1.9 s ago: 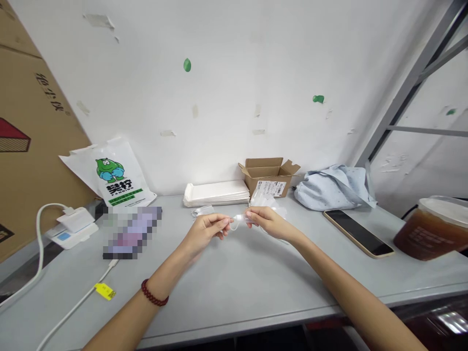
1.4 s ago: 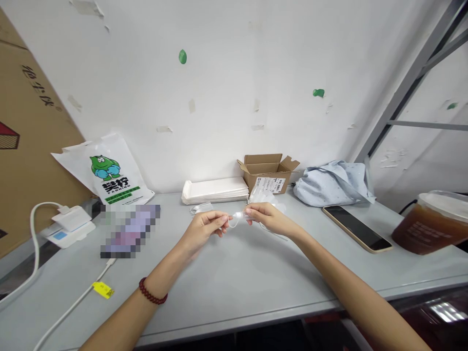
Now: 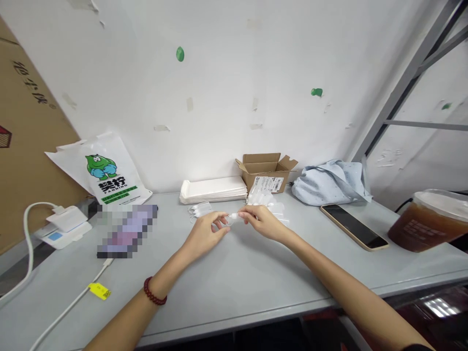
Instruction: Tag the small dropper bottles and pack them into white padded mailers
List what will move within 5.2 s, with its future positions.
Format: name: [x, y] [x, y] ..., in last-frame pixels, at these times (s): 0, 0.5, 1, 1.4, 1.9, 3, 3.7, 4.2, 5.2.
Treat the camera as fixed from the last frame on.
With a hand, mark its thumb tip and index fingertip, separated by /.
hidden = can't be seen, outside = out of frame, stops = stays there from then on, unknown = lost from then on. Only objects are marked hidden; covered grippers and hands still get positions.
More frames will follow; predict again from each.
small clear dropper bottle with white cap: [238, 215] [235, 225] [232, 216] [221, 212] [203, 213] hidden hidden hidden hidden
small clear dropper bottle with white cap: hidden hidden hidden hidden hidden hidden [259, 202] [242, 212] [240, 212]
left hand: [229, 226]/[231, 216] [226, 226]/[227, 233] [216, 208]/[217, 214] [211, 214]/[208, 220] [189, 206]/[191, 205] [214, 217]/[219, 216] [218, 218]/[223, 218] [232, 224]/[231, 231] [229, 218]/[232, 224]
right hand: [240, 212]/[239, 221] [235, 221]/[234, 226] [235, 214]/[232, 220] [234, 218]/[233, 211] [259, 204]/[256, 206] [262, 216]/[258, 209] [252, 198]/[260, 207] [241, 206]/[245, 214] [241, 206]/[245, 215]

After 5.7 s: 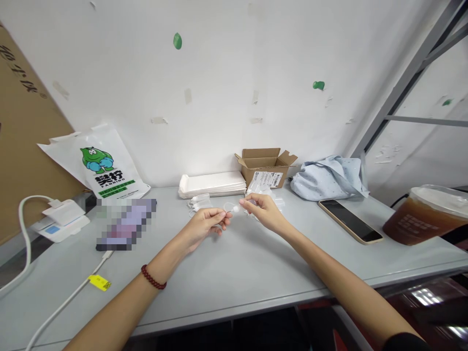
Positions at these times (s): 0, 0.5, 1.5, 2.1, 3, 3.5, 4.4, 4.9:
small clear dropper bottle with white cap: [240, 207] [239, 210] [238, 210] [239, 210] [204, 208] [205, 208] hidden hidden
left hand: [228, 213]/[232, 219] [231, 215]/[231, 224] [230, 213]/[231, 222] [229, 212]/[231, 222] [196, 204]/[193, 213] [200, 198]/[198, 210] [210, 205]/[208, 216] [223, 207]/[224, 208]
right hand: [240, 200]/[244, 210] [237, 205]/[241, 213] [238, 201]/[242, 212] [238, 201]/[243, 212] [262, 196]/[251, 193] [258, 202]/[243, 198] [254, 207]/[241, 205] [241, 206]/[233, 202]

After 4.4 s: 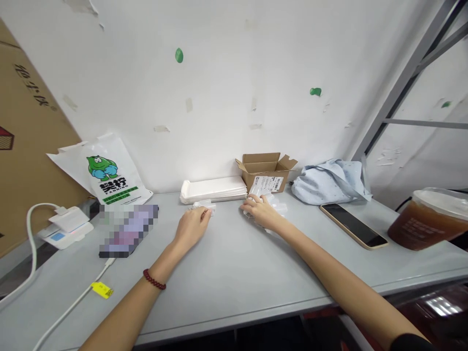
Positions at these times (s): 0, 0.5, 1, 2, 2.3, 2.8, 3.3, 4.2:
small clear dropper bottle with white cap: hidden [239, 207] [238, 212] [233, 217] [235, 221] [238, 226] [238, 219] [236, 218]
left hand: [210, 210]/[208, 221] [223, 212]/[225, 213] [228, 223]/[227, 220] [225, 218]/[222, 225] [228, 222]/[224, 229] [229, 226]/[227, 233] [226, 217]/[225, 225] [226, 218]/[223, 226]
right hand: [255, 211]/[242, 209] [242, 211]/[234, 206] [240, 214]/[232, 211] [237, 222]/[226, 212] [238, 225]/[226, 211] [237, 228]/[227, 213] [237, 221]/[231, 209] [236, 221]/[230, 211]

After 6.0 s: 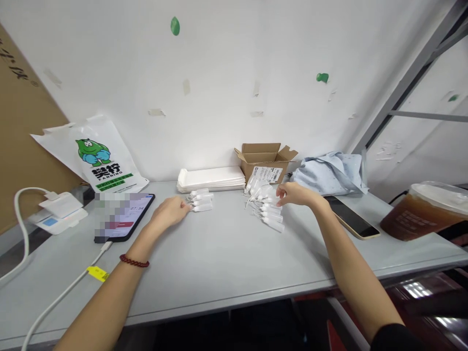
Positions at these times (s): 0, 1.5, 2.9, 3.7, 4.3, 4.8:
left hand: [192, 206]/[182, 215] [224, 206]/[219, 214] stops
right hand: [279, 204]/[279, 199] [241, 201]/[240, 201] [239, 202]/[239, 204] [236, 204]/[234, 206] [233, 209]/[230, 211] [234, 208]/[231, 212]

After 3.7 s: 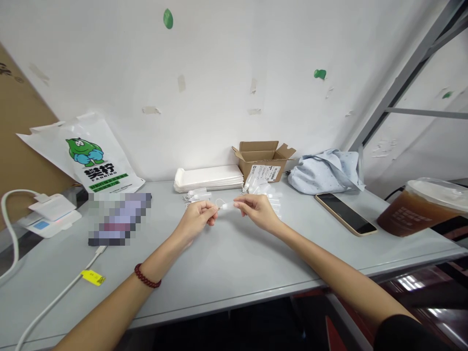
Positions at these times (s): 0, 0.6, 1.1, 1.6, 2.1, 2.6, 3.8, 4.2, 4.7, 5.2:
small clear dropper bottle with white cap: [230, 206] [228, 208] [228, 207] [227, 207] [227, 210] [216, 197] [201, 195] hidden hidden hidden
small clear dropper bottle with white cap: hidden hidden hidden hidden hidden hidden hidden [259, 185] [239, 197] [236, 202]
left hand: [222, 207]/[218, 215] [220, 207]/[215, 215] [219, 205]/[215, 213] [220, 204]/[213, 213] [222, 208]/[214, 217] [207, 197]/[202, 204] [191, 196]/[187, 200] [209, 212]/[207, 216] [222, 208]/[222, 209] [223, 207]/[221, 215]
right hand: [234, 203]/[232, 205] [232, 208]/[228, 211] [232, 207]/[229, 211] [232, 205]/[229, 209] [232, 209]/[228, 212] [243, 194]/[240, 194] [267, 194]/[259, 189] [263, 188]/[258, 185] [244, 196]/[240, 193] [240, 203]/[237, 198]

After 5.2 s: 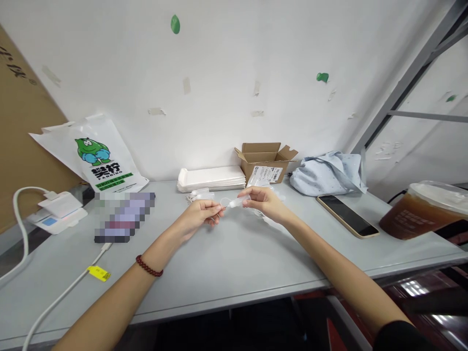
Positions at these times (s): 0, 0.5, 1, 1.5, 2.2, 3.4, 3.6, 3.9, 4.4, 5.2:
small clear dropper bottle with white cap: [238, 202] [238, 202] [235, 205] [233, 209] [232, 205] [233, 211] [231, 215] [216, 217] [206, 214] [206, 214]
left hand: [226, 207]/[223, 214] [226, 207]/[223, 214] [226, 208]/[220, 216] [226, 210]/[220, 218] [223, 204]/[220, 214] [227, 214]/[222, 220] [225, 218]/[220, 224] [209, 215]/[201, 222] [197, 212]/[189, 219] [203, 202]/[197, 213]
right hand: [243, 203]/[239, 198] [242, 204]/[239, 199] [240, 206]/[237, 203] [236, 210]/[234, 208] [237, 207]/[235, 203] [237, 205]/[236, 213] [234, 209]/[233, 216] [251, 192]/[248, 192] [261, 194]/[253, 193] [253, 192]/[250, 189]

